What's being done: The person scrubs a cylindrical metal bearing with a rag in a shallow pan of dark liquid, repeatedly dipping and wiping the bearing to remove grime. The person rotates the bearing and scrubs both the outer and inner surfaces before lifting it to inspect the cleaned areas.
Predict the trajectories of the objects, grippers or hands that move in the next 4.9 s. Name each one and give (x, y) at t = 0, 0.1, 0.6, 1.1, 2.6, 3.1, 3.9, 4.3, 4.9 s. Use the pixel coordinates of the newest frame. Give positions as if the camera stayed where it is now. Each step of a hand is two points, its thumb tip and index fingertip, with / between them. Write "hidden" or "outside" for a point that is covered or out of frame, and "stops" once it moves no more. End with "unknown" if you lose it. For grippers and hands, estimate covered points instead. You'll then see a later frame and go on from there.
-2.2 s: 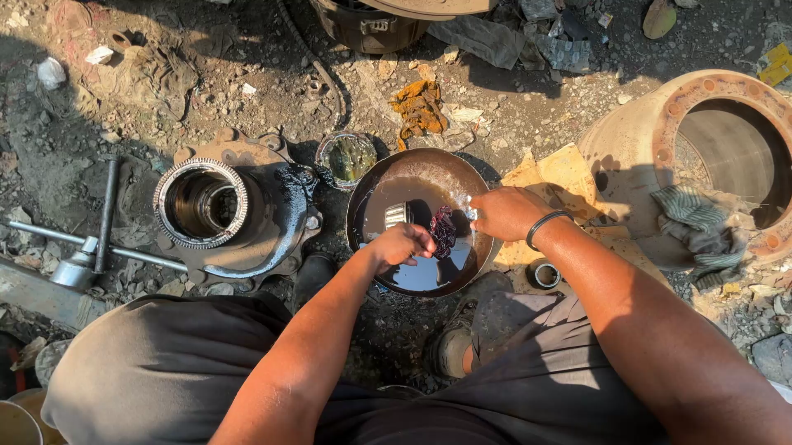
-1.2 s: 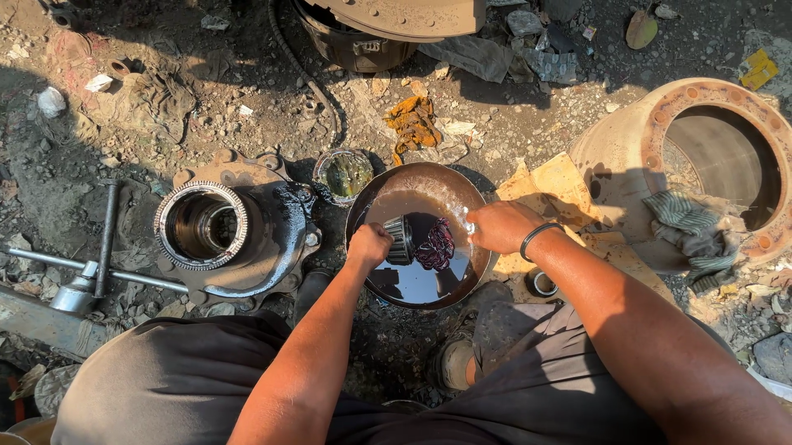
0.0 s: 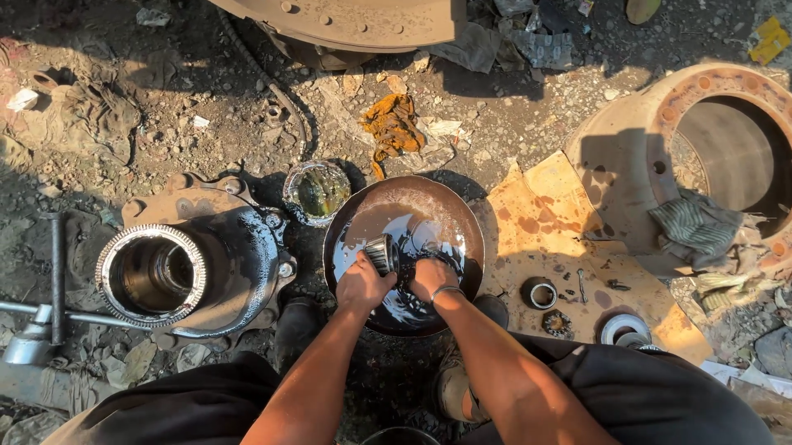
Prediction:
metal tapered roller bearing: (381, 255) (380, 255) (373, 260) (362, 261) (369, 254) (371, 253) (366, 253) (369, 252) (363, 254)
dark red soaked rag: (423, 257) (417, 252) (406, 252) (368, 248) (383, 243) (390, 244) (369, 245) (382, 238) (380, 233)
left hand: (396, 275)/(361, 258) (391, 277)/(363, 256) (369, 285)/(356, 247) (366, 276)/(355, 249) (373, 270)/(354, 237) (375, 269)/(358, 244) (367, 269)/(354, 241) stops
right hand: (420, 282)/(421, 280) (419, 269)/(425, 261) (411, 256)/(412, 252) (378, 257)/(370, 250) (388, 248)/(381, 243) (389, 252)/(386, 240) (375, 249)/(368, 249) (384, 239)/(380, 240) (371, 251)/(363, 248)

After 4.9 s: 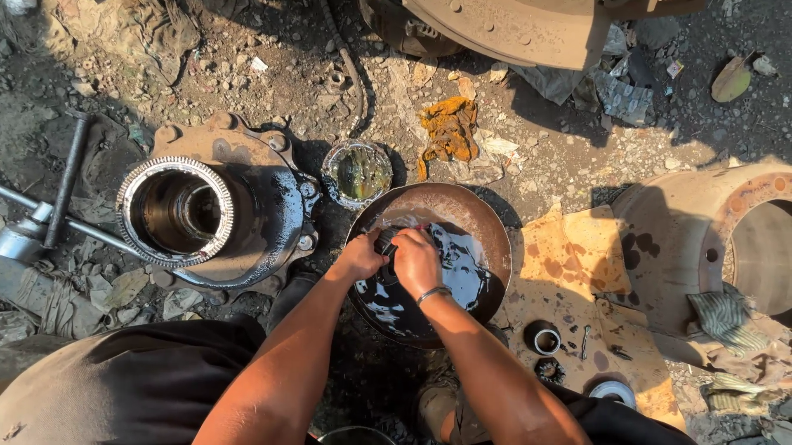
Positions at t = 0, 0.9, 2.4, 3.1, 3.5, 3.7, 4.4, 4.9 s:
dark red soaked rag: (418, 231) (423, 232) (397, 296) (417, 268) (429, 251) (420, 241) (406, 244) (412, 240)
left hand: (387, 260)/(377, 226) (388, 260)/(379, 230) (387, 254)/(373, 244) (389, 253)/(380, 242) (391, 254)/(375, 227) (392, 266)/(382, 224) (400, 266)/(382, 220) (397, 265)/(388, 219)
right hand: (403, 246)/(397, 241) (418, 245)/(414, 238) (413, 274)/(415, 279) (433, 276)/(432, 263) (431, 252)/(429, 247) (423, 243)/(422, 234) (411, 242)/(412, 232) (416, 245)/(421, 238)

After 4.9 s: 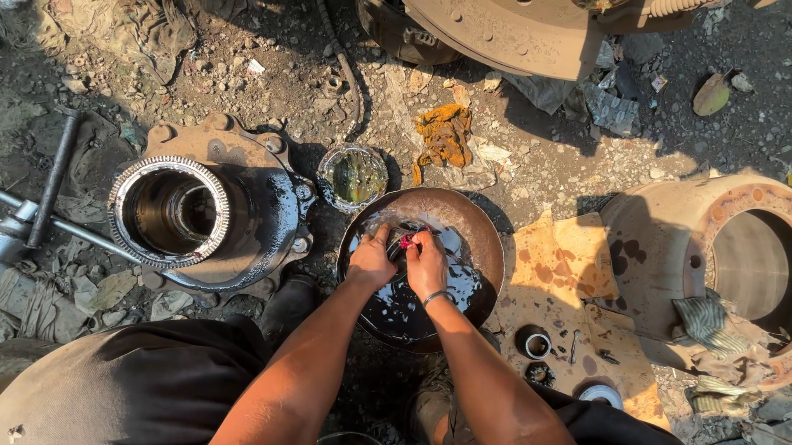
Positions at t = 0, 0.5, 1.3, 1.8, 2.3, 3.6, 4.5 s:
metal tapered roller bearing: (396, 246) (395, 261) (406, 266) (404, 267) (403, 267) (407, 270) (395, 266)
dark red soaked rag: (407, 242) (411, 253) (425, 268) (426, 256) (424, 261) (430, 276) (419, 265)
left hand: (392, 266)/(384, 221) (380, 269)/(388, 235) (396, 255)/(391, 247) (407, 303)/(397, 267) (395, 288)/(396, 263) (405, 294)/(395, 272) (392, 294)/(390, 286)
right hand: (412, 246)/(416, 240) (406, 268)/(415, 254) (426, 275)/(429, 274) (422, 255)/(424, 254) (424, 263)/(423, 256) (430, 283)/(429, 280) (417, 268)/(417, 262)

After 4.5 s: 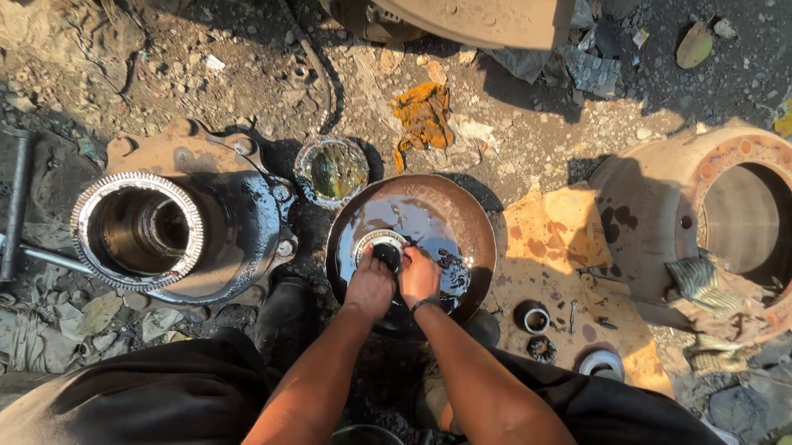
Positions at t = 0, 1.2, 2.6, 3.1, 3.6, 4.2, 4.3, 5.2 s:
metal tapered roller bearing: (382, 255) (383, 254) (382, 255) (368, 253) (378, 253) (391, 263) (389, 269) (411, 286)
dark red soaked rag: (407, 251) (410, 252) (425, 264) (378, 240) (397, 259) (417, 285) stops
left hand: (383, 284)/(380, 276) (382, 277)/(377, 276) (385, 241)/(381, 236) (363, 226)/(365, 228) (375, 230)/(370, 233) (381, 233)/(383, 230) (371, 234)/(384, 241) (391, 272)/(375, 265)
right hand: (405, 255)/(404, 249) (411, 250)/(407, 247) (429, 277)/(430, 258) (384, 248)/(384, 241) (394, 257)/(399, 258) (396, 262)/(404, 219) (396, 261)/(399, 228) (426, 282)/(430, 282)

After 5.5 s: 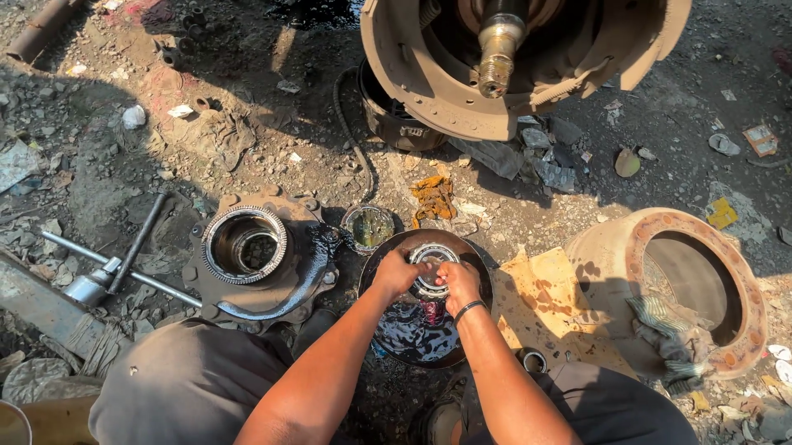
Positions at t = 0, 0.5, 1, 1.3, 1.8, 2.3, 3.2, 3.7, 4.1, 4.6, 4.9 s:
metal tapered roller bearing: (432, 269) (425, 260) (368, 186) (366, 207) (364, 219) (363, 220) (373, 162) (358, 211) (361, 202) (378, 173) (367, 213)
left hand: (429, 269)/(412, 260) (371, 223)/(355, 221) (308, 211)/(300, 196) (311, 214)/(305, 200) (309, 210)/(299, 196) (309, 210)/(301, 200) stops
right hand: (442, 266)/(444, 267) (433, 259)/(443, 250) (379, 183)/(372, 174) (373, 201)/(377, 188) (362, 205)/(363, 188) (367, 215)/(364, 200) (386, 167)/(379, 146) (365, 206)/(361, 186) (355, 192)/(347, 185) (371, 177)/(356, 154) (373, 212)/(371, 190)

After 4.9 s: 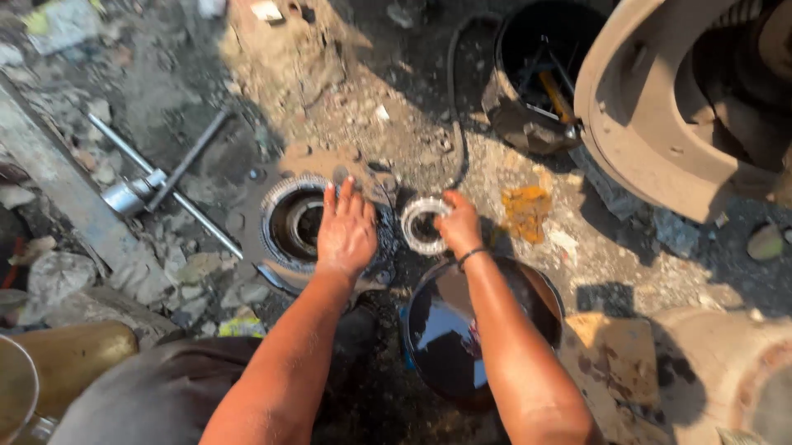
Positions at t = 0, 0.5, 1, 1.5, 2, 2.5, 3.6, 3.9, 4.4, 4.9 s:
metal tapered roller bearing: (428, 225) (432, 233) (496, 227) (489, 177) (442, 204) (427, 240) (487, 219) (437, 208) (425, 231) (485, 217)
right hand: (436, 228)/(442, 199) (444, 232)/(433, 220) (504, 211)/(480, 184) (511, 169)/(492, 155) (454, 203)/(464, 169) (433, 220)/(437, 193) (502, 192)/(473, 179) (446, 208)/(450, 179) (430, 232)/(435, 210) (494, 200)/(470, 185)

